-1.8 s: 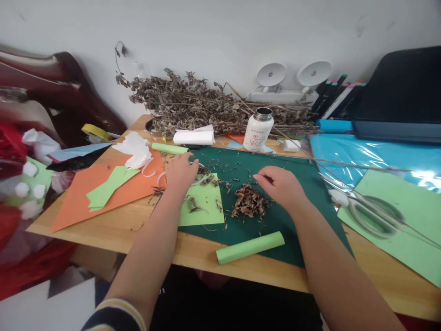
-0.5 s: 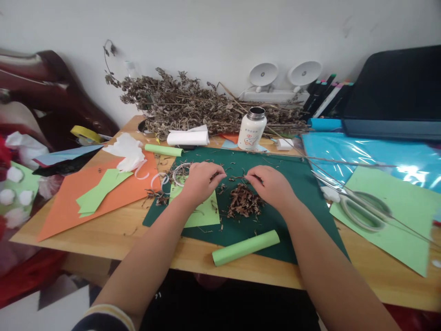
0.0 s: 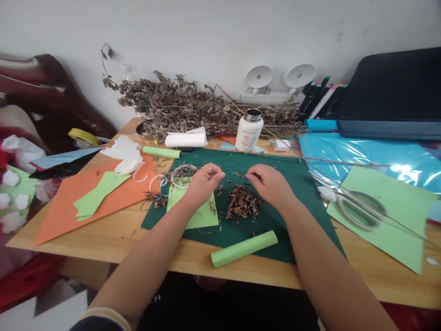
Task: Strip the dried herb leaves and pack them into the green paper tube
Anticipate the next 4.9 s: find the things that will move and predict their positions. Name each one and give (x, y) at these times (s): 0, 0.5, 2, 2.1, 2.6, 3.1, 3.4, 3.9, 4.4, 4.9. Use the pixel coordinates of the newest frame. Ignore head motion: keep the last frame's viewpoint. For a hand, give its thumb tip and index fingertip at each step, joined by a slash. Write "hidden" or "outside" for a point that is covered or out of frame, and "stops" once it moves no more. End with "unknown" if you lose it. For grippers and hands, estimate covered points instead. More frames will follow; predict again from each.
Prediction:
small dried herb sprig: (233, 175) (232, 174) (230, 172) (230, 173) (232, 175) (233, 180) (233, 180) (233, 183) stops
left hand: (223, 174)/(220, 177) (219, 172)/(217, 169) (221, 175)/(219, 173) (220, 178)/(219, 172) (229, 173)/(228, 177) (233, 177)/(222, 184) (233, 178)/(224, 183) (232, 181)/(225, 185) (227, 180)/(219, 184) (229, 182)/(226, 188)
right hand: (248, 175)/(246, 178) (249, 175)/(247, 179) (242, 176)/(243, 178) (241, 176)/(242, 179) (240, 178)/(240, 182) (239, 180)/(239, 184) (238, 181)/(239, 187) (241, 182)/(240, 190) (247, 179)/(248, 186) (245, 180)/(257, 191)

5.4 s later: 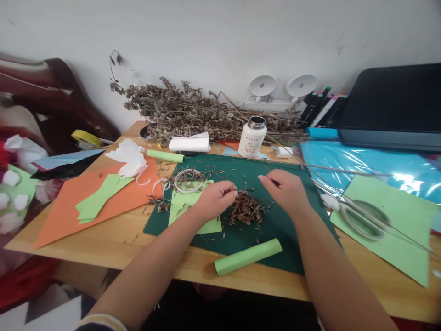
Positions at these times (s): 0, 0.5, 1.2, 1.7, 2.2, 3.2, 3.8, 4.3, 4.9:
small dried herb sprig: (241, 192) (240, 193) (239, 193) (240, 192) (240, 192) hidden (230, 190) (232, 194) (243, 190)
right hand: (260, 177)/(268, 189) (250, 199)/(248, 198) (252, 198)/(245, 198) (255, 192)/(252, 195) (247, 194)/(247, 197) (274, 173)/(272, 168) (235, 197)/(232, 181) (239, 193)/(235, 196) (250, 186)/(251, 190)

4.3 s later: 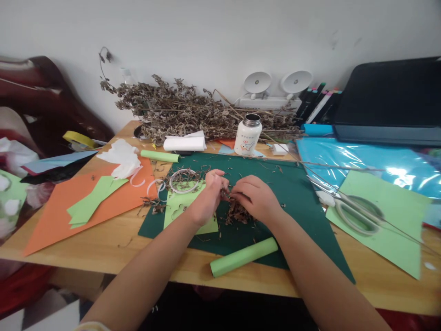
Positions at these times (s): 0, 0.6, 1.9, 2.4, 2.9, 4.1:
small dried herb sprig: (227, 194) (238, 190) (237, 189) (234, 188) (231, 188) (242, 195)
left hand: (217, 172)/(223, 176) (232, 194)/(230, 199) (232, 190)/(235, 187) (231, 190)/(230, 190) (228, 182)/(227, 186) (237, 200)/(241, 202)
right hand: (234, 193)/(230, 195) (246, 185)/(246, 189) (249, 181)/(248, 175) (238, 191)/(236, 192) (247, 182)/(248, 187) (249, 183)/(253, 188)

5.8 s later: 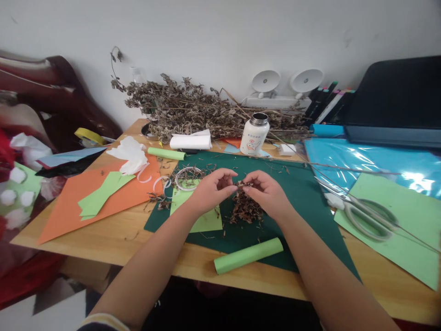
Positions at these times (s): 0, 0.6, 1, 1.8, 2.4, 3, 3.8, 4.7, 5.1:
small dried herb sprig: (240, 185) (239, 184) (238, 183) (238, 187) (224, 172) (239, 189) (231, 184) (242, 188) (231, 184)
left hand: (235, 189)/(237, 180) (234, 187)/(231, 188) (229, 183)/(233, 180) (233, 186)/(238, 182) (219, 177)/(222, 175) (235, 191)/(242, 183) (225, 182)/(231, 182) (233, 188)/(236, 192) (229, 181)/(229, 186)
right hand: (243, 188)/(245, 185) (243, 186)/(241, 183) (250, 182)/(249, 183) (245, 191)/(242, 187) (264, 179)/(266, 185) (240, 194)/(241, 195) (248, 189)/(258, 197) (250, 184)/(253, 189) (253, 192)/(254, 195)

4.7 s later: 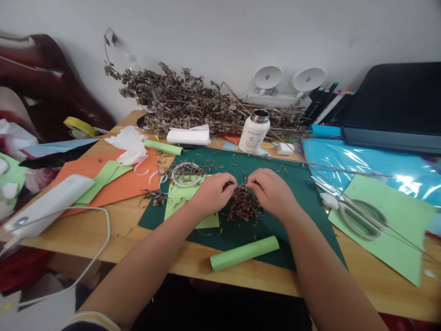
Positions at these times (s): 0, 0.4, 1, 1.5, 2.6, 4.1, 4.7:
small dried herb sprig: (240, 186) (229, 180) (236, 186) (235, 187) (239, 185) (241, 184) (244, 190)
left hand: (232, 185)/(234, 189) (227, 178)/(227, 183) (235, 185)/(232, 192) (235, 183)/(234, 183) (233, 186)/(233, 185) (236, 183)/(232, 183) (241, 191)/(244, 193)
right hand: (249, 182)/(251, 187) (251, 189)/(253, 193) (237, 190)/(237, 188) (239, 188)/(240, 190) (243, 188)/(243, 177) (249, 183)/(251, 194) (246, 188)/(238, 191)

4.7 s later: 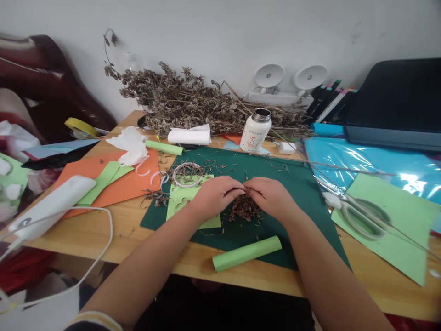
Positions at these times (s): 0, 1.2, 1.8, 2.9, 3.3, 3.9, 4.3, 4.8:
green paper tube: (247, 253) (247, 253) (247, 253) (249, 255) (261, 258) (221, 230) (224, 237) (225, 254)
small dried herb sprig: (245, 190) (224, 178) (238, 189) hidden hidden hidden hidden hidden
left hand: (242, 191)/(245, 193) (225, 173)/(227, 169) (235, 192)/(244, 176) (266, 268)/(251, 236) (264, 266)/(262, 261) (208, 192)/(208, 198) (209, 196)/(213, 203) (217, 203)/(217, 215)
right hand: (247, 188)/(239, 191) (249, 188)/(248, 191) (242, 190)/(239, 193) (299, 203)/(283, 194) (314, 232)/(310, 236) (301, 237)/(296, 234) (244, 288)/(238, 241) (229, 312)/(219, 268)

